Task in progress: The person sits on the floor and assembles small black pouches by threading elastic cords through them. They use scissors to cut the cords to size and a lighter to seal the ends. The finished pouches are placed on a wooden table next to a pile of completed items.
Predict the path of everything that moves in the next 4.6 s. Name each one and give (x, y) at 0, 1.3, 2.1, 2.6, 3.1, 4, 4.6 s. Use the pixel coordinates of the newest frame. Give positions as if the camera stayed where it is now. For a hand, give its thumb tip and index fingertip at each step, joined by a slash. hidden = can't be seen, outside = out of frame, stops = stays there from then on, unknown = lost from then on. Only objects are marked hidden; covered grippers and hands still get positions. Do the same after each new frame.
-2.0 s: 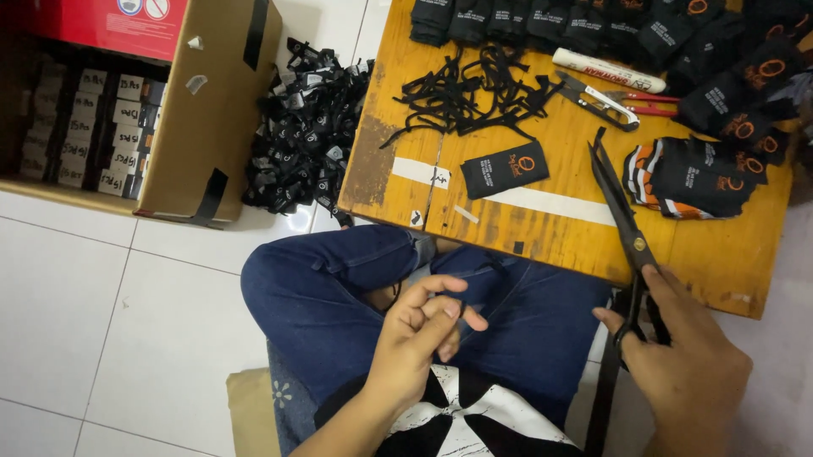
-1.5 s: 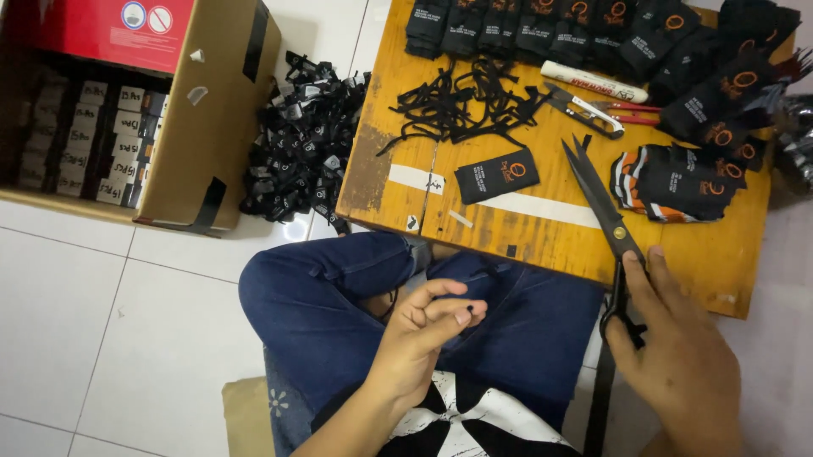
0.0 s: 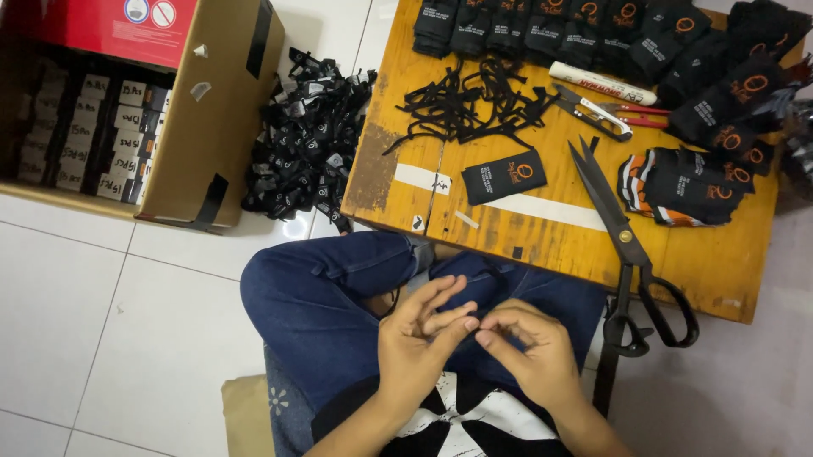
short black cord: (476, 329) (516, 346) (509, 360) (471, 333) (477, 341) (441, 272) (436, 275)
left hand: (471, 327)/(449, 279) (484, 351)/(458, 378) (481, 370)/(459, 396) (459, 334)/(460, 345) (450, 342)/(450, 330) (441, 281)/(440, 269) (443, 282)/(438, 275)
right hand: (482, 339)/(481, 332) (556, 328)/(569, 307) (542, 337)/(552, 338) (540, 334)/(543, 273) (522, 363)/(521, 371) (555, 181)/(565, 144) (523, 184)/(519, 150)

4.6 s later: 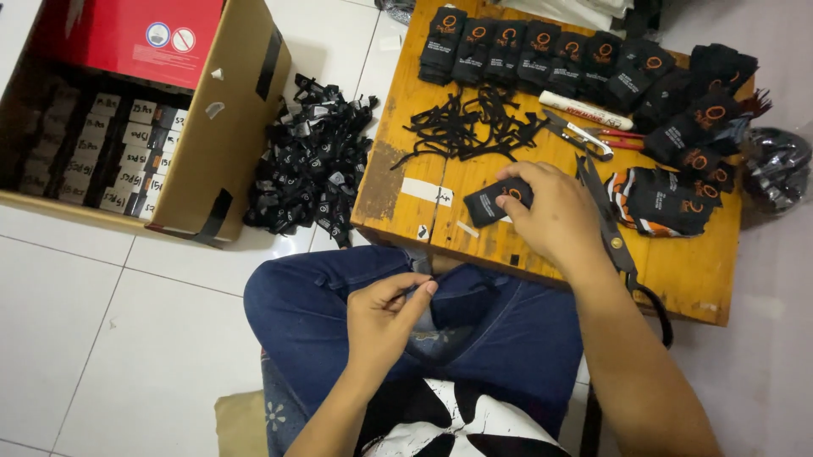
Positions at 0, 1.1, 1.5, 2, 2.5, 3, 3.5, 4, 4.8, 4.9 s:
stack of black labels with orange logo: (498, 202) (619, 211) (512, 219) (491, 222) (494, 224) (494, 233) (492, 224) (496, 239) stops
short black cord: (432, 284) (500, 215) (506, 210) (515, 204) (519, 204) (515, 215) (483, 231) (506, 210) (520, 216) (520, 215)
left hand: (438, 290)/(433, 284) (484, 224)/(476, 227) (479, 246)/(474, 218) (476, 246)/(461, 220) (474, 250)/(477, 230) (480, 250)/(471, 238) (482, 256)/(477, 244) (471, 243)/(473, 218) (482, 252)/(489, 258) (481, 252)/(488, 255)
right hand: (506, 207)/(502, 179) (627, 226)/(653, 207) (509, 220)/(524, 194) (484, 227)/(492, 213) (499, 227)/(502, 221) (513, 232)/(511, 204) (498, 232)/(494, 205) (495, 248)/(496, 221) (505, 239)/(499, 214) (506, 238)/(502, 217)

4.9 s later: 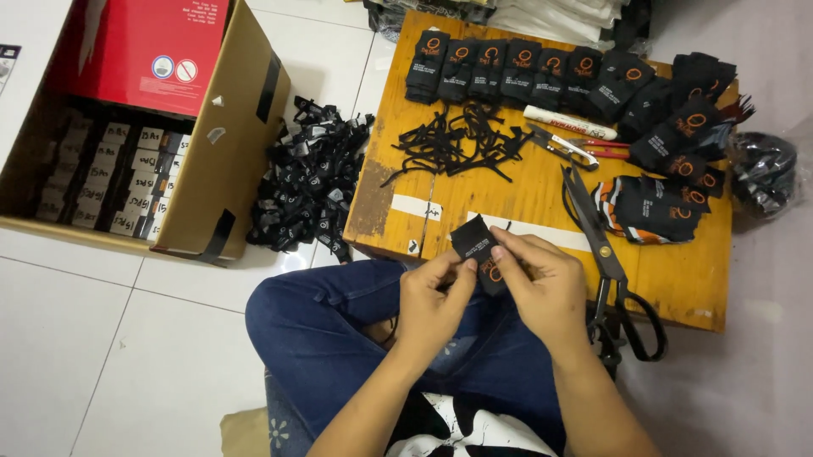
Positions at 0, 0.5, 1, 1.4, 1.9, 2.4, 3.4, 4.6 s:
stack of black labels with orange logo: (481, 253) (484, 255) (473, 248) (474, 249) (474, 248) (493, 263) (545, 240) (466, 231)
short black cord: (507, 228) (505, 229) hidden hidden hidden hidden (487, 215) hidden
left hand: (471, 265)/(477, 267) (476, 268)/(478, 266) (465, 252)/(472, 254) (471, 258)/(476, 247) (474, 267)/(472, 251) (490, 280)/(492, 272) (481, 247)/(489, 241) (451, 248)/(441, 221)
right hand: (495, 251)/(490, 231) (497, 252)/(493, 237) (493, 300)/(499, 239) (494, 283)/(492, 258) (492, 281)/(491, 260) (506, 266)/(503, 249) (557, 246)/(603, 203) (481, 228)/(473, 202)

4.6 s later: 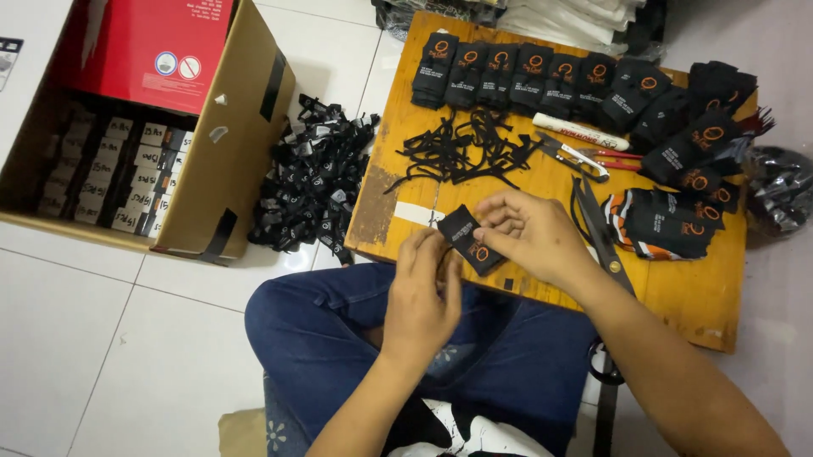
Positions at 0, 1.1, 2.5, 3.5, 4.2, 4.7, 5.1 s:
left hand: (456, 260)/(446, 233) (450, 270)/(472, 249) (451, 288)/(468, 252) (454, 288)/(468, 249) (457, 282)/(470, 249) (447, 287)/(465, 259) (449, 280)/(463, 254)
right hand: (487, 238)/(479, 212) (516, 216)/(515, 209) (633, 271)/(671, 234) (502, 228)/(500, 223) (503, 241)/(482, 242) (512, 241)/(501, 231) (509, 245)/(497, 239)

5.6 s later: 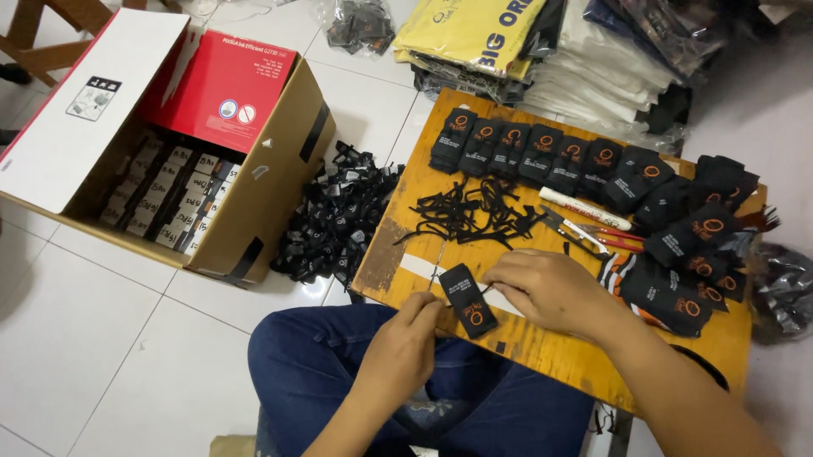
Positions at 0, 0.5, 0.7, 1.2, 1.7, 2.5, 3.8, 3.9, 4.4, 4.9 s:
short black cord: (485, 291) (484, 289) (469, 294) (463, 298) (458, 305) hidden (465, 301) (465, 302) (464, 300) (464, 296)
left hand: (430, 330)/(443, 304) (438, 331)/(462, 302) (441, 332)/(461, 302) (436, 336)/(461, 302) (444, 326)/(453, 308) (492, 304)/(471, 268) (453, 306)/(455, 299) (455, 306)/(459, 304) (456, 311)/(453, 305) (452, 302)/(451, 297)
right hand: (502, 287)/(490, 282) (493, 293)/(478, 290) (487, 300)/(468, 290) (479, 309)/(455, 265) (479, 310)/(452, 260) (478, 302)/(458, 246) (477, 306)/(453, 273) (472, 303)/(453, 269) (469, 305)/(466, 303) (481, 303)/(488, 304)

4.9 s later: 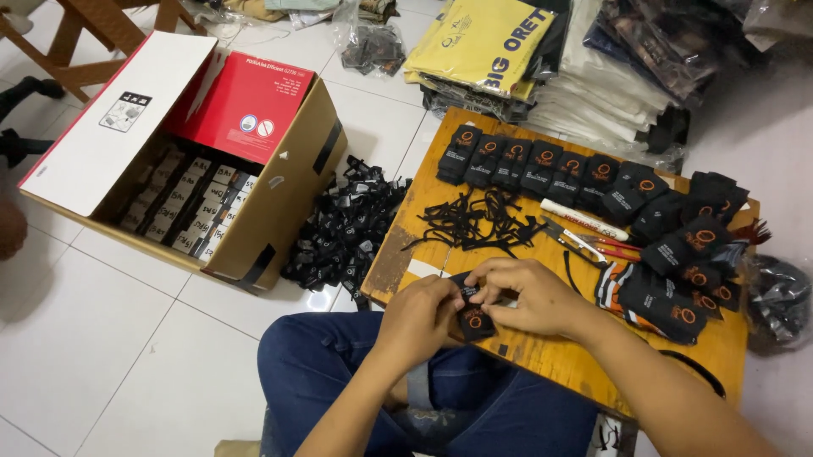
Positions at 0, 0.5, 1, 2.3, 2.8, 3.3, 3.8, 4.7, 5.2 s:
right hand: (485, 307)/(492, 308) (485, 307)/(493, 307) (485, 309)/(489, 306) (484, 295)/(479, 293) (485, 311)/(476, 299) (475, 325)/(484, 307) (491, 302)/(486, 294) (502, 305)/(505, 302) (503, 309)/(508, 309)

